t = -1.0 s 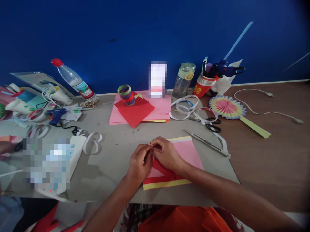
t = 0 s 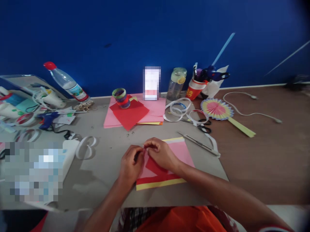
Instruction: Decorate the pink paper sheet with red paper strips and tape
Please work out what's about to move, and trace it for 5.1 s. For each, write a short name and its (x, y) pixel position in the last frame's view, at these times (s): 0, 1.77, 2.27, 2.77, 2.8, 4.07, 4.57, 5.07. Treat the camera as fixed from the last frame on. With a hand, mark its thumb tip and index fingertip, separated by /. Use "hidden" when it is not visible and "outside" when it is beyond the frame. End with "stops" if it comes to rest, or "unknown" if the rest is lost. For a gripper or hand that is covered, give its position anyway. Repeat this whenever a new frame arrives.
pink paper sheet with red and yellow strips: (165, 164) (140, 133) (131, 154) (146, 153) (147, 152) (144, 163) (143, 163) (145, 161)
small red paper piece: (156, 167) (150, 136) (133, 181) (130, 188) (130, 188) (131, 184) (130, 119) (146, 112)
left hand: (140, 153)/(143, 152) (121, 132)/(116, 132) (123, 135)/(118, 134) unknown
right hand: (149, 150)/(143, 148) (176, 132)/(176, 132) (182, 132)/(168, 133) (181, 145)/(163, 131) (182, 142)/(163, 131) (165, 159)/(158, 152) stops

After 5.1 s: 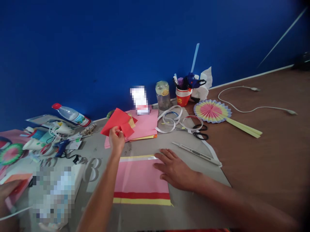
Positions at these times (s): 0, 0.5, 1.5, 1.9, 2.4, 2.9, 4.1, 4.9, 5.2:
pink paper sheet with red and yellow strips: (141, 179) (141, 179) (146, 162) (148, 160) (147, 160) (147, 159) (145, 160) stops
small red paper piece: (125, 136) (134, 128) stops
right hand: (161, 176)/(154, 167) (161, 177)/(156, 170) (167, 154)/(165, 151) (166, 158)/(160, 155) (165, 159)/(158, 155) stops

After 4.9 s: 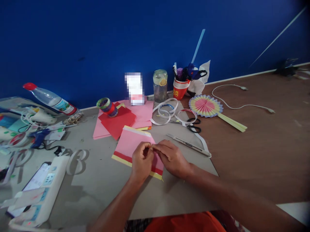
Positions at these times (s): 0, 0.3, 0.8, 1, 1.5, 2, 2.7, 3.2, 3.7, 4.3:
right hand: (158, 150)/(149, 147) (159, 150)/(150, 148) (160, 149)/(154, 150) stops

